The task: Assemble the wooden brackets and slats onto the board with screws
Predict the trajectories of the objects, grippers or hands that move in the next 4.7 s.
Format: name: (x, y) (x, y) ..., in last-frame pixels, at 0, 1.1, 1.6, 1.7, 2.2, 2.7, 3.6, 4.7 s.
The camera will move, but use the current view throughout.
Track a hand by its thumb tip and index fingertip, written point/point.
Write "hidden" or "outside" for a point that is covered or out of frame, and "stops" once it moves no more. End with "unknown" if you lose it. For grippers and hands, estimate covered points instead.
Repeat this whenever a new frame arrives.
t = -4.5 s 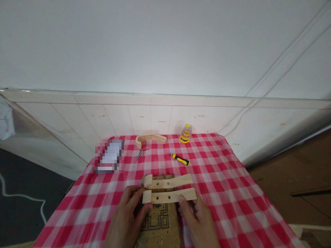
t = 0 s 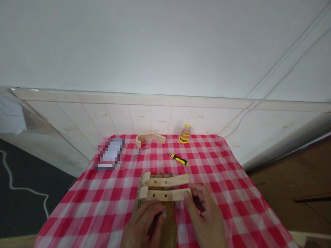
yellow and black screwdriver: (178, 159) (204, 168) (200, 181) stops
small metal screw: (164, 211) hidden hidden hidden (177, 196) (179, 193) (183, 195) (191, 198)
right hand: (186, 191)/(185, 189) (200, 167)/(199, 164) (188, 215)/(187, 207) unknown

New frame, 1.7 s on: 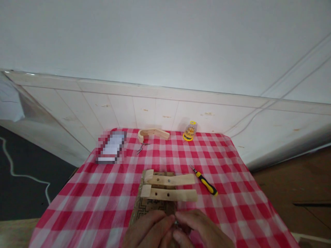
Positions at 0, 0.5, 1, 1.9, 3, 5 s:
wooden hook bracket: (168, 195) (168, 195) (169, 195) (168, 194) (168, 193) (175, 196)
small metal screw: hidden (183, 198) (185, 195) (188, 197) (198, 201) hidden

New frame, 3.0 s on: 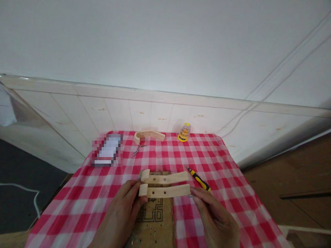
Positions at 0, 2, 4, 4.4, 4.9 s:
wooden hook bracket: (164, 192) (171, 194) (170, 194) (168, 195) (165, 194)
small metal screw: (191, 196) hidden hidden (199, 188) (201, 190)

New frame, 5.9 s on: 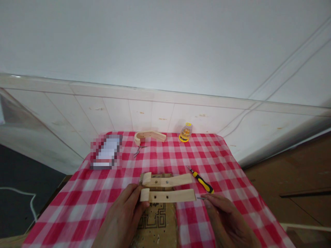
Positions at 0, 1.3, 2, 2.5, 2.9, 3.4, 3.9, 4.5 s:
small metal screw: (200, 198) (200, 195) (201, 197) (200, 198) (199, 198) (199, 198) (176, 198) (174, 188)
right hand: (207, 203)/(206, 197) (207, 200)/(206, 197) (208, 202)/(207, 198) (207, 202)/(206, 198) (208, 203)/(206, 198) (207, 203)/(205, 199) (186, 199)/(177, 197) (182, 189)/(175, 189)

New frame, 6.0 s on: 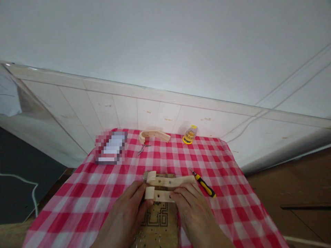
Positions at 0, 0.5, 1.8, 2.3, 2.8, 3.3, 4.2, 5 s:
wooden hook bracket: (167, 196) (167, 196) (167, 196) (167, 196) (171, 196) (170, 196) (168, 184) (173, 178)
yellow and black screwdriver: (204, 185) (204, 185) (204, 185) (204, 185) (204, 185) (205, 186) (213, 177) (183, 167)
small metal screw: hidden hidden hidden hidden (175, 201) (175, 201) (175, 201) (169, 187)
left hand: (147, 195)/(151, 189) (148, 195)/(152, 189) (149, 195)/(152, 189) (149, 194)/(152, 190) (150, 194)/(151, 190) (149, 200)/(148, 185) (167, 237)/(168, 217) (167, 180)/(167, 178)
right hand: (176, 195)/(168, 197) (173, 193)/(169, 198) (172, 197)/(168, 202) (177, 197)/(168, 192) (216, 187)/(210, 178) (209, 190)/(207, 179) (217, 180)/(212, 180) (184, 166)/(188, 152)

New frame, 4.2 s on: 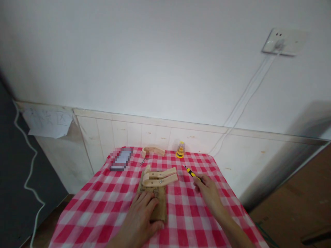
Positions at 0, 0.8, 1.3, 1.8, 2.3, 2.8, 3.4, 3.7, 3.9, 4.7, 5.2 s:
yellow and black screwdriver: (192, 174) (168, 163) (167, 166) (164, 166) (160, 164) (164, 166) stops
left hand: (158, 222)/(160, 207) (160, 178)/(160, 180) (159, 178)/(162, 181) (159, 179)/(161, 181) (158, 179)/(160, 182) (158, 178)/(161, 180) (159, 178)/(161, 179) (159, 178)/(161, 179) (158, 178)/(161, 180) stops
right hand: (193, 174)/(193, 179) (169, 161)/(171, 153) (168, 166)/(169, 155) (165, 165)/(165, 153) (160, 163)/(156, 155) (159, 167)/(161, 159) (163, 165)/(165, 154) stops

